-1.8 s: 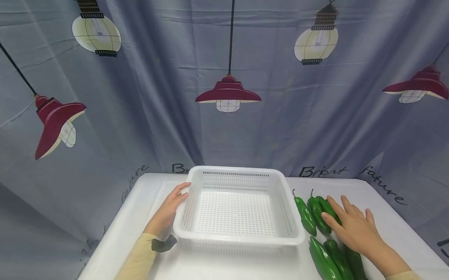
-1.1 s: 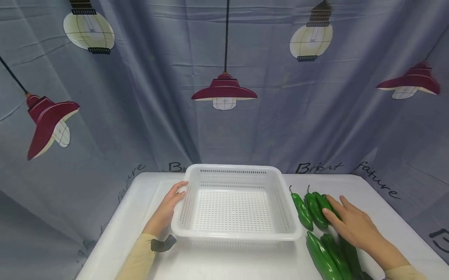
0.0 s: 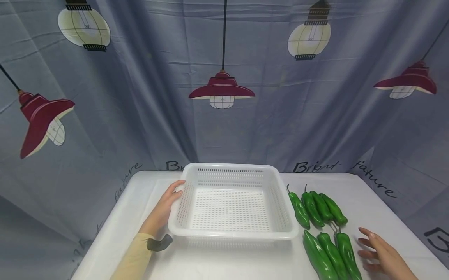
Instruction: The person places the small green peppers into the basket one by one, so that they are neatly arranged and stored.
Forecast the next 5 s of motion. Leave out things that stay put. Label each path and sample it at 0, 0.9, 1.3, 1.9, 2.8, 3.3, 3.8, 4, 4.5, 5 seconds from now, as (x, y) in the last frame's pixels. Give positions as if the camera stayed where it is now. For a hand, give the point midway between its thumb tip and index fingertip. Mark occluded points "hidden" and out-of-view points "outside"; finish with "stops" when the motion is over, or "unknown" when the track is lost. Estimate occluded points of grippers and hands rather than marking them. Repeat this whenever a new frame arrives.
green pepper with thin stem: (347, 254) (347, 254) (345, 252) (346, 252) (350, 251) (317, 210) (260, 188) (243, 185) (218, 185) (204, 195)
right hand: (369, 232) (352, 242) (347, 244) (347, 245) (351, 239) (323, 196) (264, 174) (248, 173) (223, 174) (208, 186)

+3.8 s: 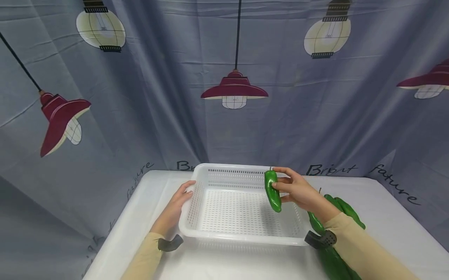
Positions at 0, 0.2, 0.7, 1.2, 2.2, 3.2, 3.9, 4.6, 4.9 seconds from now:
green pepper with thin stem: (272, 191) (255, 187) (229, 186) (215, 196) (208, 209) stops
right hand: (277, 176) (260, 175) (234, 175) (218, 188) (220, 200) (249, 179) (329, 185) (373, 228) (373, 238)

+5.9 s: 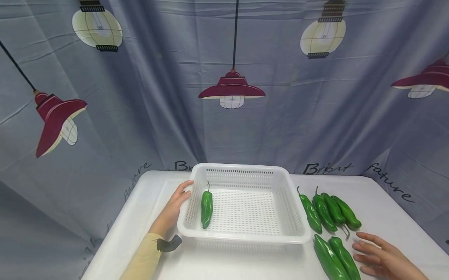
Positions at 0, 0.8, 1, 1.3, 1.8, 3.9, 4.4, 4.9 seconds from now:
long wrinkled green pepper: (344, 258) (344, 258) (344, 258) (342, 258) (341, 258) hidden (323, 211) (290, 198)

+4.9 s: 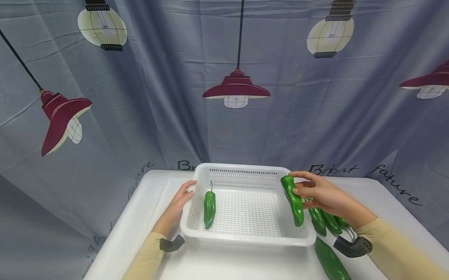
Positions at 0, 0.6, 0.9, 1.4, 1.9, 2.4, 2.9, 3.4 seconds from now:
long wrinkled green pepper: (294, 200) (256, 192) (245, 191) (232, 193) (226, 200) (225, 205) (219, 210) (219, 210)
right hand: (295, 182) (260, 178) (250, 178) (237, 181) (229, 188) (228, 194) stops

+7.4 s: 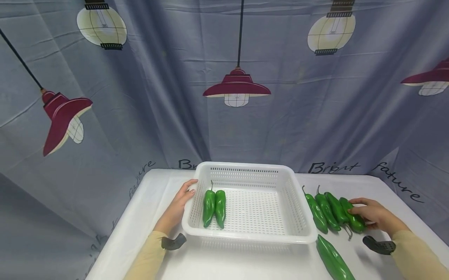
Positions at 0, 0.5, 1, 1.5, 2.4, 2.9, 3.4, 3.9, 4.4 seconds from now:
stubby green pepper: hidden (353, 215) (344, 204) (335, 192) (277, 180) (256, 186) (244, 194) (241, 200) (237, 204)

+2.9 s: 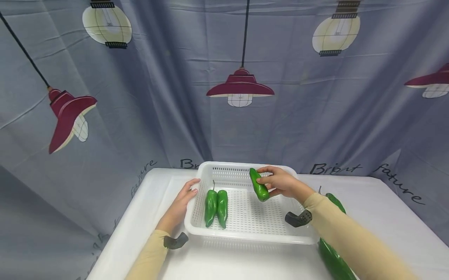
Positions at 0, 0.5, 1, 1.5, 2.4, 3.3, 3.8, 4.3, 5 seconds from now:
stubby green pepper: (259, 185) (247, 194) (244, 199) (240, 204) (233, 209) stops
right hand: (261, 177) (251, 183) (245, 191) (241, 196) (238, 200) (253, 187) (303, 174) (339, 198) (350, 236)

